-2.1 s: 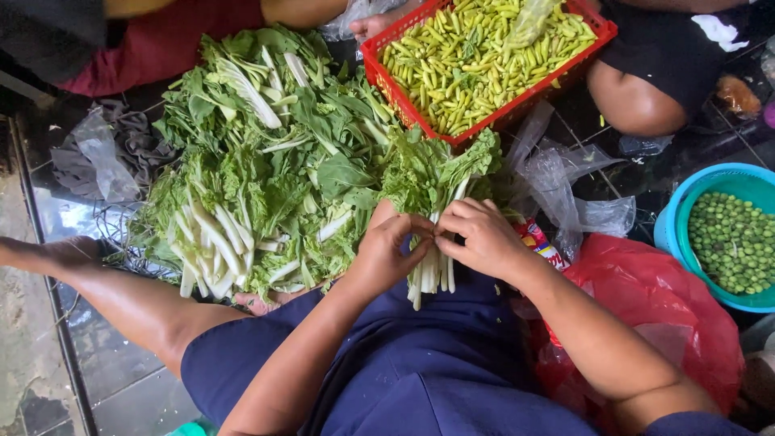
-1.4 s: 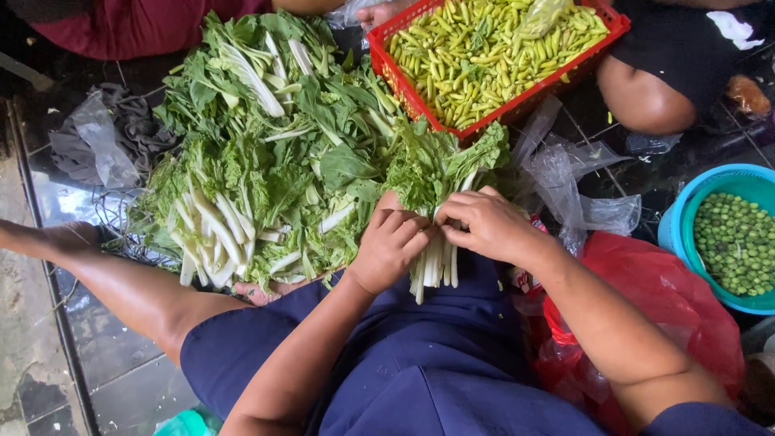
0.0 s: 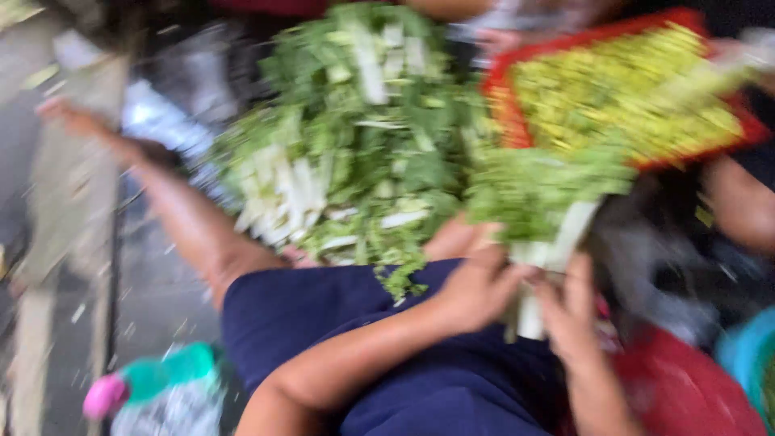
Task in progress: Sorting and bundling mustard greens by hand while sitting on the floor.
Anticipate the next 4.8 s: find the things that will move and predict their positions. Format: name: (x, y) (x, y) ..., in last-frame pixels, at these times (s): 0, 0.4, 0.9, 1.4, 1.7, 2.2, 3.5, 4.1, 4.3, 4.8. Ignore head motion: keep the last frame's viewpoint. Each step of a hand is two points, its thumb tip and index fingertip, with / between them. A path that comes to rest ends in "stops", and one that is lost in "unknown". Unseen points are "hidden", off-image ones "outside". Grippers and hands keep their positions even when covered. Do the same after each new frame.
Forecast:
bundle of mustard greens: (547, 224) (544, 121) (530, 119) stops
bundle of mustard greens: (281, 182) (281, 182) (281, 182) (265, 194) (270, 196) (263, 195) (289, 192) (356, 266) (347, 268) (343, 271)
left hand: (523, 270)/(512, 266) (448, 210)/(436, 175) (236, 208)/(236, 229) (248, 198)/(238, 220) (267, 195)/(227, 196) (259, 208)/(220, 192) (311, 209)/(271, 181) (326, 272)/(374, 275) (338, 275)/(377, 277) (339, 296)/(369, 285)
right hand: (529, 277)/(547, 251) (543, 154)/(556, 125) (451, 152)/(478, 142) (286, 240)/(296, 228) (285, 222)/(305, 225) (250, 232)/(270, 229) (300, 181)/(307, 198) (352, 304)/(358, 304) (342, 323)/(365, 291) (322, 267)/(346, 250)

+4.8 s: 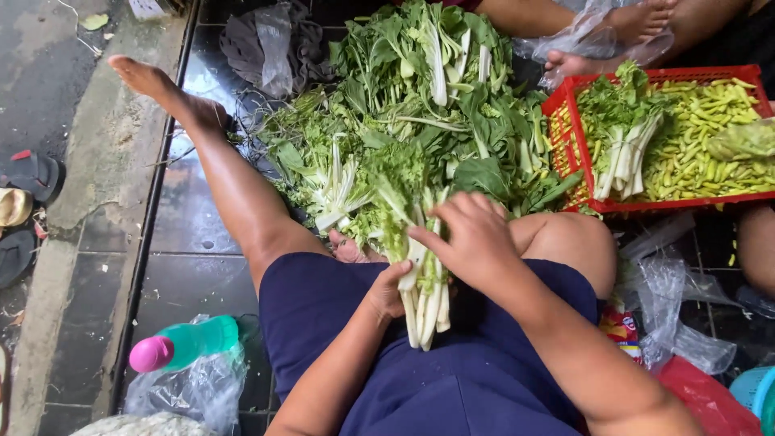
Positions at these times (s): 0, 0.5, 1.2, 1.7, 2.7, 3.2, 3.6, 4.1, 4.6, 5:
bundle of mustard greens: (417, 242) (407, 229) (397, 226) (318, 196) (375, 214) (362, 232) (397, 229) (384, 229) (370, 217) (369, 218)
bunch of thin tying strips: (248, 119) (248, 119) (248, 119) (238, 126) (226, 70) (655, 218) (669, 291) (669, 291) hidden hidden
thin tying strip: hidden hidden hidden hidden hidden hidden hidden hidden (574, 217) (656, 149)
left hand: (410, 266)/(435, 261) (376, 244)/(419, 240) (75, 88)/(78, 89) (59, 72)/(71, 79) (71, 71)/(72, 77) (349, 220)/(355, 195) (398, 271)/(420, 233) (377, 268)/(402, 227) (364, 272)/(379, 213) (367, 267)/(390, 212)
right hand: (414, 233)/(434, 222) (420, 209)/(423, 203) (274, 121)/(275, 102) (257, 135)/(219, 115) (240, 75)/(240, 81) (674, 230)/(668, 224) (710, 320)/(715, 279) (672, 284)/(677, 261) (579, 218)/(577, 221) (666, 158)/(658, 149)

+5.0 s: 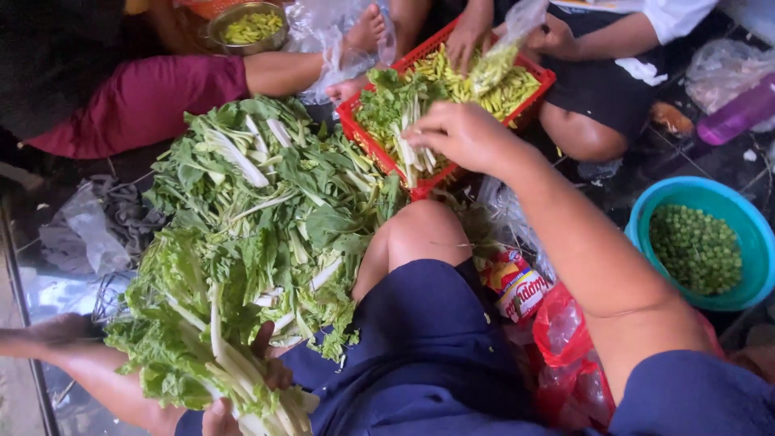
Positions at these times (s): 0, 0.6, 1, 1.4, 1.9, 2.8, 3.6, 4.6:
bundle of mustard greens: (212, 345) (302, 296) (411, 266) (419, 264) (414, 271) (412, 268) (421, 268) (421, 265)
thin tying strip: (406, 139) (429, 253) (441, 282) (448, 298) (407, 285) (429, 296) (437, 289) (429, 287)
left hand: (220, 400)/(230, 325) (319, 330)/(334, 296) (453, 285)/(434, 285) (443, 302)/(418, 284) (402, 315)/(399, 285) (413, 307)/(416, 312) (437, 298)/(438, 297) (425, 300)/(430, 299)
right hand: (414, 143)/(409, 137) (442, 249)/(436, 242) (444, 286)/(442, 276) (443, 293)/(443, 295) (426, 300)/(433, 298) (439, 304)/(442, 293) (440, 293)/(442, 284) (436, 297)/(432, 292)

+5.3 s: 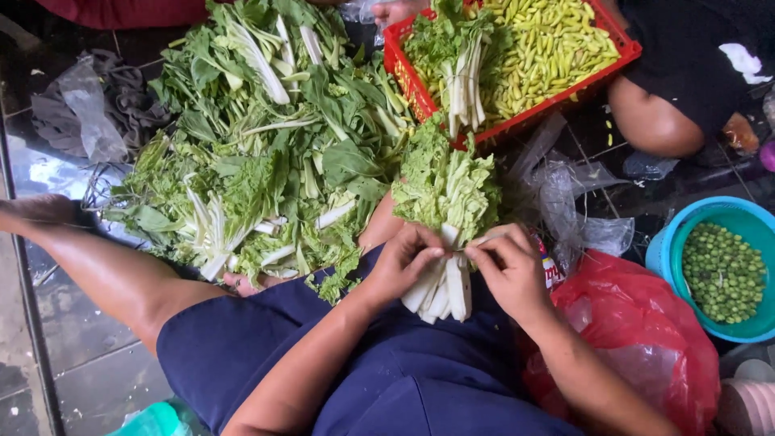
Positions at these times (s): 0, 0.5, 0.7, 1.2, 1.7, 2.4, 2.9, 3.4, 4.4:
bundle of mustard greens: (446, 224) (447, 227) (453, 221) (452, 218) (455, 214) (450, 211) (454, 214) (455, 214) (536, 219)
thin tying strip: (453, 252) (449, 246) (450, 243) (447, 241) (450, 240) (447, 238) (457, 242) (454, 245) hidden
left hand: (444, 251)/(442, 244) (449, 253)/(447, 249) (450, 251)/(447, 245) (443, 244)/(434, 216) (444, 250)/(421, 194) (444, 248)/(435, 213) (455, 245)/(460, 241) (453, 251)/(454, 250) (630, 304)/(637, 285)
right hand: (467, 248)/(474, 250) (450, 247)/(449, 241) (452, 245)/(455, 240) (450, 248)/(449, 242) (453, 242)/(454, 241) (453, 241)/(450, 235) (465, 251)/(456, 250) (461, 255)/(455, 251) (524, 232)/(521, 208)

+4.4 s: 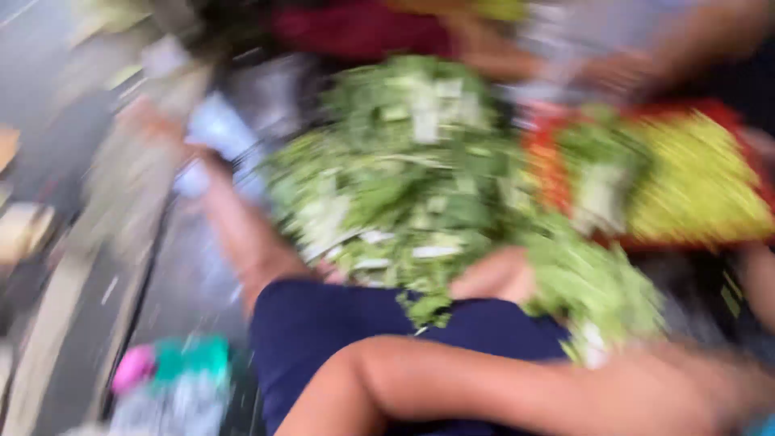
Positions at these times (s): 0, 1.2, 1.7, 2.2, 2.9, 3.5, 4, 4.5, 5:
bundle of mustard greens: (593, 309) hidden hidden (552, 117) (506, 118) stops
small bunch of mustard greens: (333, 218) (333, 218) (279, 209) (258, 214) (242, 267) (234, 266) (231, 281) (164, 282) (167, 289)
left hand: (693, 421)/(701, 403) (258, 232)/(255, 219) (323, 248)/(281, 223) (275, 241)/(276, 249) (281, 276)/(291, 287) (265, 269)/(281, 281) (267, 272)/(298, 266) (225, 273)/(239, 274) (229, 277)/(245, 273)

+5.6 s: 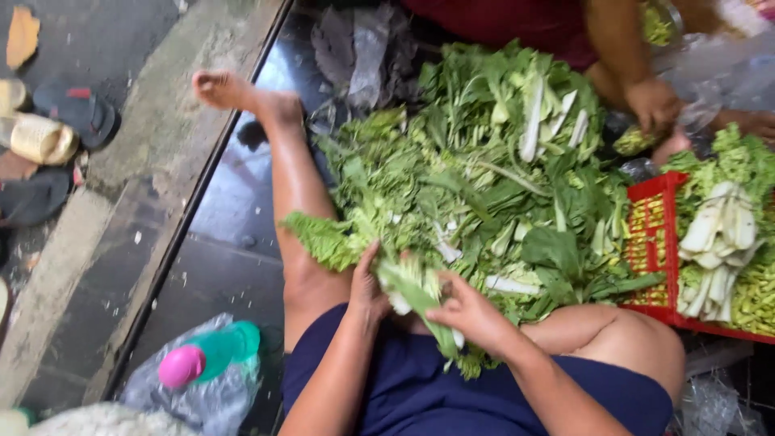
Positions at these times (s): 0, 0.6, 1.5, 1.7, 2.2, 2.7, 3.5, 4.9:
small bunch of mustard greens: (363, 248) (377, 254) (360, 248) (358, 245) (378, 260) (417, 289) (392, 272) (417, 304)
white mustard green stalk: (512, 285) (512, 285) (512, 285) (512, 285) (512, 285) (506, 279) (497, 271) hidden
left hand: (376, 243)/(389, 245) (384, 256)/(397, 260) (368, 238)/(376, 237) (366, 241)/(373, 240) (394, 257)/(405, 261) (431, 291)/(445, 295) (405, 273)/(413, 276) (410, 317)/(428, 317)
right hand: (425, 315)/(435, 276) (457, 240)/(453, 219) (454, 281)/(458, 287) (437, 268)/(440, 267) (537, 242)/(537, 237) (459, 275)/(474, 253) (499, 278)/(504, 272) (544, 408)/(539, 379)

